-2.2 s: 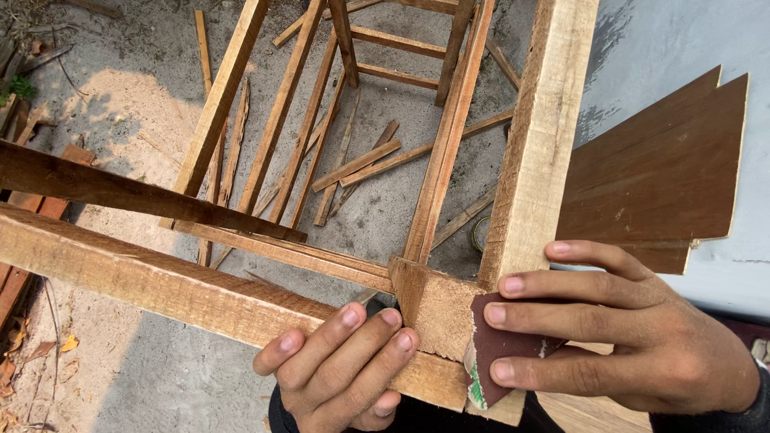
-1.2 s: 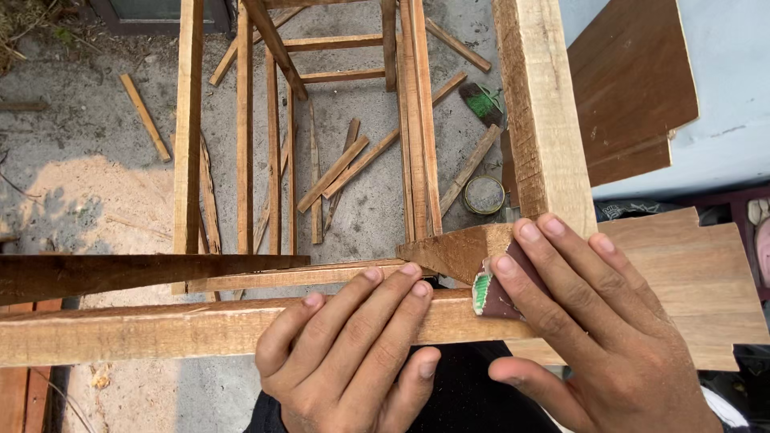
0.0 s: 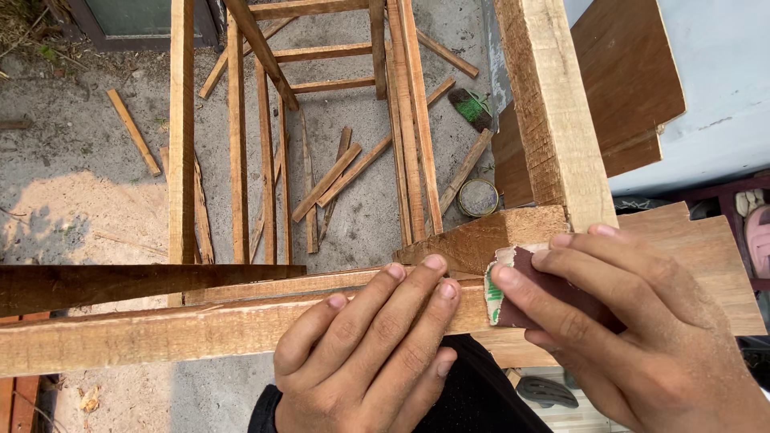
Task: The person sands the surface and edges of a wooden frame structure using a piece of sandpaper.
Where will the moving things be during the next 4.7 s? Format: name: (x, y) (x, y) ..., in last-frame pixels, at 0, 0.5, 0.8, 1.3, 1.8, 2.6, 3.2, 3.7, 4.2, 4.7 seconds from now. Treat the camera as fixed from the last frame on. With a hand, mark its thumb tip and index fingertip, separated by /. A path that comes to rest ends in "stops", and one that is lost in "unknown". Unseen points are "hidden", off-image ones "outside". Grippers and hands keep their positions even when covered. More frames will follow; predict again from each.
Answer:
maroon sandpaper piece: (538, 291) (475, 298) (460, 316) (436, 345) (406, 373) (435, 320) (524, 318) (519, 318) (507, 297) (546, 297)
left hand: (451, 343)/(445, 288) (415, 336)/(391, 284) (380, 358)/(372, 294) (380, 357)/(374, 296) (368, 359)/(372, 297) (385, 372)/(390, 313) (385, 376)/(398, 325) (387, 386)/(400, 325) (380, 369)/(390, 318) (382, 355)/(387, 306)
right hand: (523, 356)/(506, 280) (432, 354)/(434, 279) (381, 370)/(390, 287) (408, 365)/(419, 298) (397, 387)/(397, 328) (421, 343)/(423, 287) (506, 348)/(524, 307) (473, 379)/(518, 276) (474, 345)/(508, 280) (570, 318)/(552, 269)

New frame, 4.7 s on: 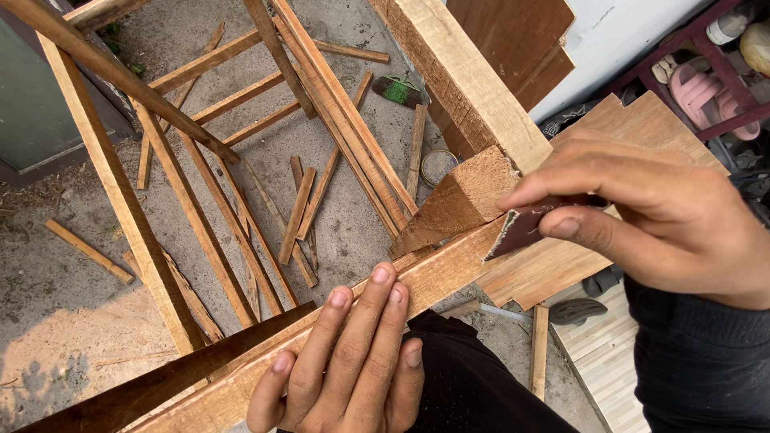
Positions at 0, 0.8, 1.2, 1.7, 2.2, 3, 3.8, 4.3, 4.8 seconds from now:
maroon sandpaper piece: (529, 226) (500, 244) (517, 261) (502, 286) (482, 263) (518, 269) (481, 268) (458, 297) (481, 278)
left hand: (407, 342)/(395, 296) (426, 356)/(408, 299) (467, 377)/(420, 308) (423, 320)/(384, 273) (426, 306)/(390, 260) (430, 344)/(406, 298) (416, 332)/(405, 284) (413, 333)/(398, 291) (428, 347)/(407, 294)
right hand: (557, 235)/(524, 199) (490, 292)/(467, 219) (507, 292)/(481, 239) (483, 289)/(454, 252) (456, 335)/(438, 216) (494, 292)/(469, 217) (466, 285)/(454, 225) (446, 333)/(432, 271) (447, 342)/(442, 253)

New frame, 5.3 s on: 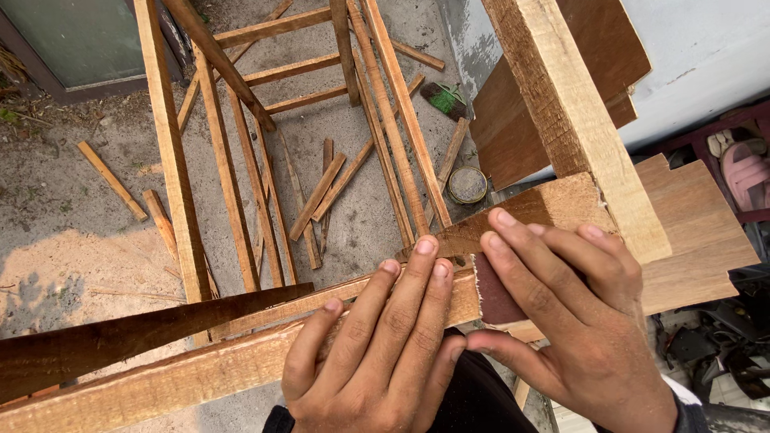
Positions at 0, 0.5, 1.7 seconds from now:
maroon sandpaper piece: (505, 291) (474, 304) (443, 326)
left hand: (458, 334)/(438, 271) (451, 362)/(408, 287) (389, 369)/(381, 313)
right hand: (468, 346)/(489, 247) (444, 348)/(457, 265) (405, 432)/(424, 272)

